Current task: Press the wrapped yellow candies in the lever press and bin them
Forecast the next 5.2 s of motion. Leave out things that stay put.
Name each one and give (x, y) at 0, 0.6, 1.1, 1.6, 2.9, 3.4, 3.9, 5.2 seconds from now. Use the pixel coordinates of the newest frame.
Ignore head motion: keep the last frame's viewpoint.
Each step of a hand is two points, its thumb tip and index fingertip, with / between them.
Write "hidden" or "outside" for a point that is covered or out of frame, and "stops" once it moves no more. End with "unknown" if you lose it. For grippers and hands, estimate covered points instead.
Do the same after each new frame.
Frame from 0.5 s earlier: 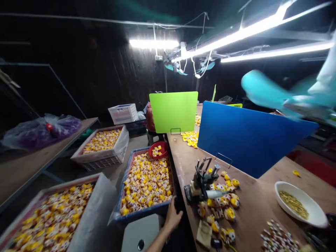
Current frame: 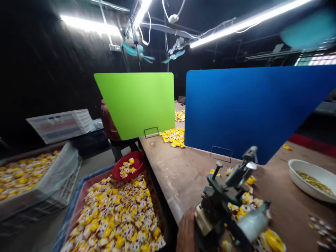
press lever with white sleeve: (253, 224) (253, 224) (253, 224) (253, 224) outside (250, 210) (250, 210) (215, 228)
wrapped yellow candy: hidden hidden (228, 251) (189, 208) (194, 210) (181, 190) (174, 169) (174, 169)
wrapped yellow candy: hidden hidden hidden hidden hidden hidden (211, 236) (194, 209)
left hand: (206, 241)/(195, 211) (209, 237)/(199, 207) (211, 228)/(196, 196) (191, 223)/(187, 203) (205, 217)/(196, 195) (181, 187)/(181, 188) (184, 208)/(186, 204) (201, 216)/(196, 198)

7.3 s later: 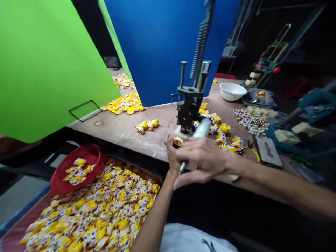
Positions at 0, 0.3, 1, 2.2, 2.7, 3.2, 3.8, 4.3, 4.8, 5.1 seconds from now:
press lever with white sleeve: (202, 130) (210, 110) (210, 110) (210, 107) (214, 104) (208, 113) (208, 113) (212, 105) (212, 105) (209, 114)
wrapped yellow candy: (174, 142) (171, 139) (148, 129) stops
wrapped yellow candy: hidden hidden (187, 155) (176, 141) (176, 136) (152, 135) stops
wrapped yellow candy: hidden hidden hidden hidden hidden (217, 138) (175, 136) (176, 137) (176, 135) (138, 141)
right hand: (174, 186)/(181, 166) (225, 111)/(225, 112) (189, 161)/(186, 146) (240, 71)/(205, 96) (220, 77)/(215, 95) (219, 130)/(222, 128) (196, 141)/(195, 137) (242, 70)/(218, 85) (227, 79)/(218, 94) (227, 151)/(222, 143)

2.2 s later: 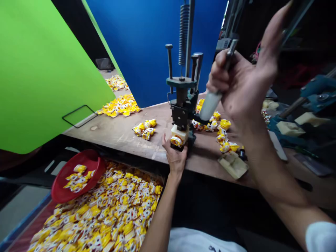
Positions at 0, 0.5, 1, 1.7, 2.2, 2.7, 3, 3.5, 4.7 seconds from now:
press lever with white sleeve: (211, 104) (214, 101) (209, 111) (209, 111) (212, 102) (213, 102) (209, 111) (209, 111) (204, 103)
wrapped yellow candy: (177, 141) (176, 137) (152, 137) stops
wrapped yellow candy: hidden hidden (220, 137) (175, 138) (176, 138) (176, 137) (137, 145) (133, 133) (133, 133)
wrapped yellow candy: hidden hidden (228, 146) (228, 146) (228, 146) (228, 146) (229, 147) (194, 153) (174, 139)
left hand: (187, 143)/(165, 133) (181, 139)/(172, 137) (141, 131)/(144, 140) (176, 147)/(169, 140) (186, 142)/(164, 130) (182, 139)/(174, 134) (143, 142)/(134, 143) (182, 162)/(170, 145) (184, 140)/(170, 133)
right hand: (242, 63)/(204, 93) (219, 72)/(215, 92) (221, 127)/(224, 125) (198, 141)/(196, 136) (244, 62)/(218, 80) (227, 72)/(219, 90) (231, 150)/(226, 140) (197, 146)/(197, 148) (235, 63)/(190, 96)

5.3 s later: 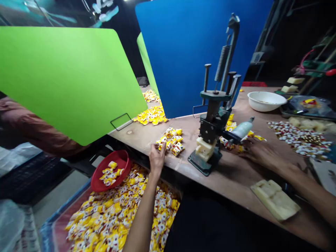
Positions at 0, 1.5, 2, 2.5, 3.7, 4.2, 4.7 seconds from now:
press lever with white sleeve: (242, 130) (234, 139) (241, 128) (241, 128) (240, 129) (242, 125) (241, 129)
wrapped yellow candy: (239, 148) hidden (162, 154) (182, 147) stops
wrapped yellow candy: hidden hidden hidden (225, 164) (199, 153) (199, 150) (165, 139)
wrapped yellow candy: hidden hidden hidden (258, 142) (258, 142) (258, 142) (253, 156)
right hand: (241, 152)/(239, 147) (216, 136)/(216, 148) (225, 146)/(231, 146) (229, 167)/(224, 160) (274, 96)/(228, 117) (266, 97)/(255, 112) (249, 154)/(252, 145)

